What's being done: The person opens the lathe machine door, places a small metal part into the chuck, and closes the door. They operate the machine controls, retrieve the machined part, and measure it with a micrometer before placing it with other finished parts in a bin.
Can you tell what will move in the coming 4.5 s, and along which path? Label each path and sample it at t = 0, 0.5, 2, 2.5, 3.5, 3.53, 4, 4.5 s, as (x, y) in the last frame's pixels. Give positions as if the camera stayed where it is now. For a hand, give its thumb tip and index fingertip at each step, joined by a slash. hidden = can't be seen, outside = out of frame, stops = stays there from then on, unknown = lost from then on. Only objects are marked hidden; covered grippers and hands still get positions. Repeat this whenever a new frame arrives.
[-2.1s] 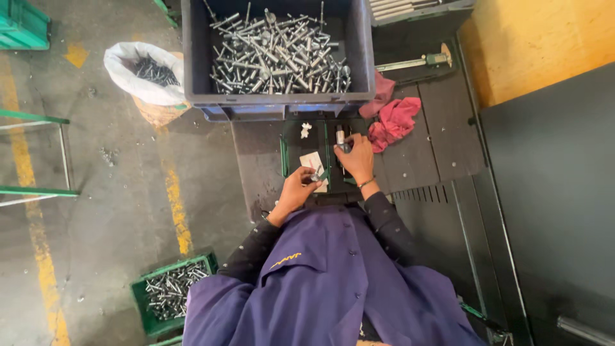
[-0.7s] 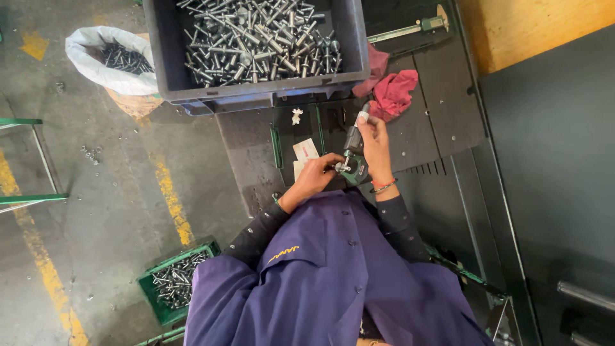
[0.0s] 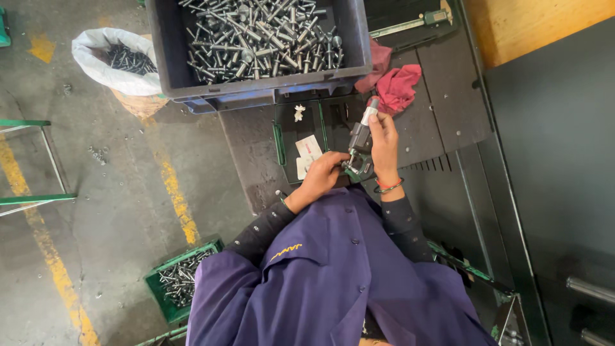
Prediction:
digital micrometer: (360, 138) (363, 139) (366, 142) (364, 143) (361, 136) (358, 136) (334, 134) hidden
shiny machined metal pin: (348, 165) (348, 168) (349, 167) (348, 166) (306, 130) (298, 120) hidden hidden
left hand: (337, 169)/(348, 157) (337, 169)/(349, 159) (336, 168)/(350, 157) (336, 166)/(349, 155) (302, 137)/(303, 121) (295, 128)/(294, 111) (281, 69)/(258, 54) (382, 159)/(381, 143)
right hand: (374, 117)/(368, 117) (378, 123)/(366, 118) (380, 123)/(369, 120) (376, 123)/(372, 121) (370, 119)/(365, 115) (365, 119)/(362, 115) (364, 169)/(368, 159) (330, 319)/(333, 318)

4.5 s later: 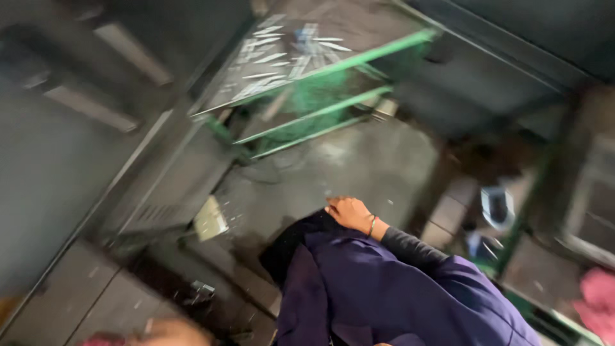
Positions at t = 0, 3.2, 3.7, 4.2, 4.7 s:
dark metal rod blank: hidden hidden (484, 50) (538, 56) (539, 74)
left hand: (148, 314)/(134, 328) (441, 18)/(441, 8) (466, 56)/(466, 53) outside outside
right hand: (327, 209)/(328, 202) (466, 67)/(467, 65) (497, 44)/(516, 30) (534, 57)/(544, 53) (534, 74)/(544, 77)

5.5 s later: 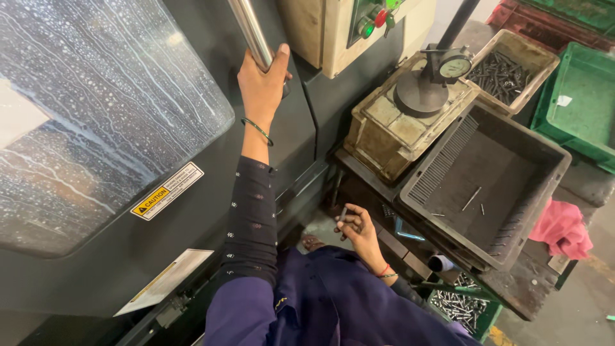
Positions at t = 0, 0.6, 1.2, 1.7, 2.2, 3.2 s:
dark metal rod blank: (342, 215) (341, 218) (342, 222) (333, 194) (303, 78) (308, 75)
sliding lathe door with window and handle: (163, 120) (164, 116) (163, 112) (143, 143) (52, 183) hidden
left hand: (285, 46)/(277, 56) (283, 47)/(274, 56) (282, 46)/(272, 52) (248, 74)/(243, 84) (87, 192)/(81, 204) unknown
right hand: (342, 225)/(347, 206) (341, 226)/(346, 210) (340, 230)/(345, 213) (332, 206)/(337, 184) (304, 84)/(307, 67) (306, 79)/(315, 64)

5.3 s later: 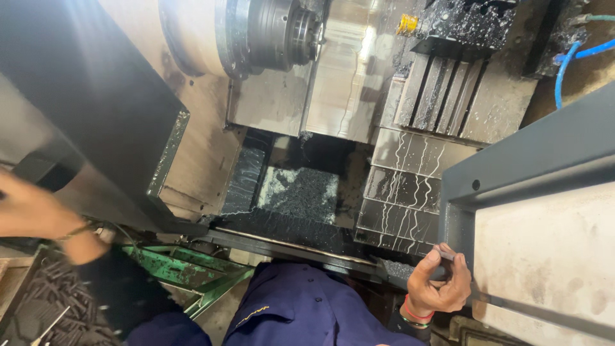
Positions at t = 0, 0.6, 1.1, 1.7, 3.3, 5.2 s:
dark metal rod blank: (444, 254) (441, 259) (440, 256) (443, 255) (331, 52) (338, 52)
shiny machined metal pin: (321, 41) (320, 28) (322, 35) (367, 102) hidden hidden
left hand: (4, 171)/outside (324, 52)/(323, 35) (341, 45)/(342, 37) (358, 94)/(358, 88) outside unknown
right hand: (437, 250)/(463, 255) (435, 254)/(458, 263) (434, 253)/(456, 259) (437, 251)/(462, 260) (331, 58)/(336, 45) outside

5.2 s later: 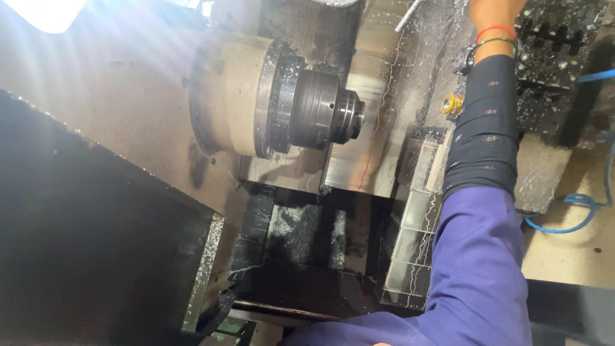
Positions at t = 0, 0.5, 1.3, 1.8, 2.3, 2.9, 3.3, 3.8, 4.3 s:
sliding lathe door with window and handle: (91, 235) (91, 235) (77, 209) (126, 233) (288, 299) outside outside outside outside
right hand: (446, 16)/(454, 9) (438, 24)/(443, 18) (363, 203)/(371, 184) outside outside outside outside outside outside

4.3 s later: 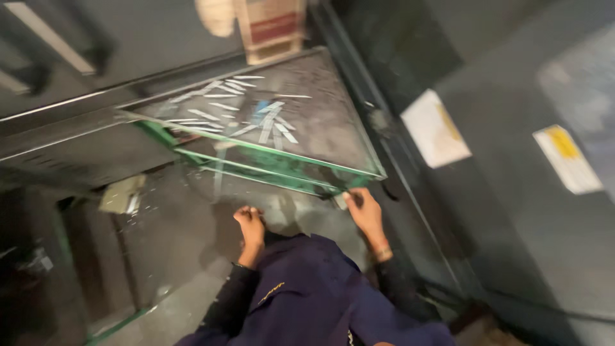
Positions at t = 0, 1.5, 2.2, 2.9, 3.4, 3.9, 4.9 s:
shiny machined metal pin: hidden (136, 191) (145, 178) (154, 167) (140, 202) (241, 273) outside
black-handled air blow gun: hidden (186, 216) (193, 213) (201, 203) (265, 144) (269, 135) hidden
left hand: (253, 206)/(248, 205) (122, 178)/(121, 176) (132, 162)/(131, 158) (135, 148)/(139, 142) (133, 187)/(134, 186) (204, 193)/(212, 195) (330, 226)/(334, 229)
right hand: (347, 196)/(353, 192) (206, 232)/(201, 216) (213, 227)/(208, 209) (217, 221)/(214, 201) (249, 157)/(266, 148) (249, 158)/(266, 143) outside

